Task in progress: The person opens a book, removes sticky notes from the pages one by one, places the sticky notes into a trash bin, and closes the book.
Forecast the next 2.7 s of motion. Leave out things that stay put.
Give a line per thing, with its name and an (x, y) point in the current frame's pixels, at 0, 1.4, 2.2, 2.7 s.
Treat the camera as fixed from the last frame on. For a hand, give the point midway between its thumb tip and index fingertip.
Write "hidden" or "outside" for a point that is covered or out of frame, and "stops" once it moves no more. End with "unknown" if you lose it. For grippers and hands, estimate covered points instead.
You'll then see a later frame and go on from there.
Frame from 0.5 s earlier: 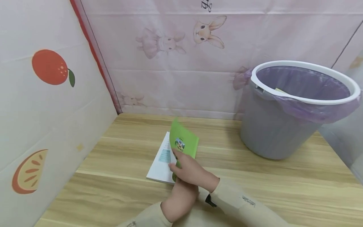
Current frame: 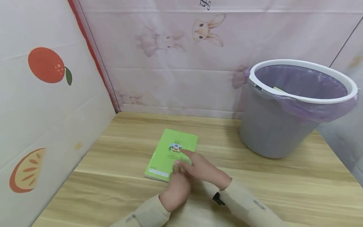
green paperback book: (171, 156) (190, 138) (207, 155) hidden
left hand: (185, 176) (175, 138) (188, 160) unknown
right hand: (177, 155) (214, 157) (222, 164) unknown

